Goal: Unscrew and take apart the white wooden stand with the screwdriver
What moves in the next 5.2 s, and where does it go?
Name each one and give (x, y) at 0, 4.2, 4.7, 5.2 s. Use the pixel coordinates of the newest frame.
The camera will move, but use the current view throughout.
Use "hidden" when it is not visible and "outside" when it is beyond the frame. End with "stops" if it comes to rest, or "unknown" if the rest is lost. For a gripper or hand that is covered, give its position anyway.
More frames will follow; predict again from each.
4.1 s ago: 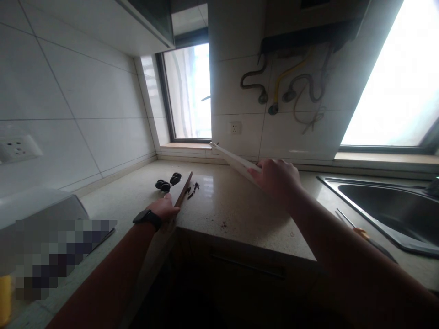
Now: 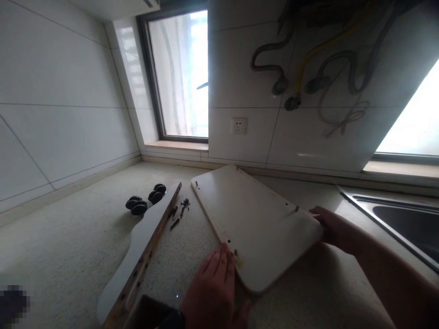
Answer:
white rounded rectangular board: (252, 222) hidden hidden (190, 167)

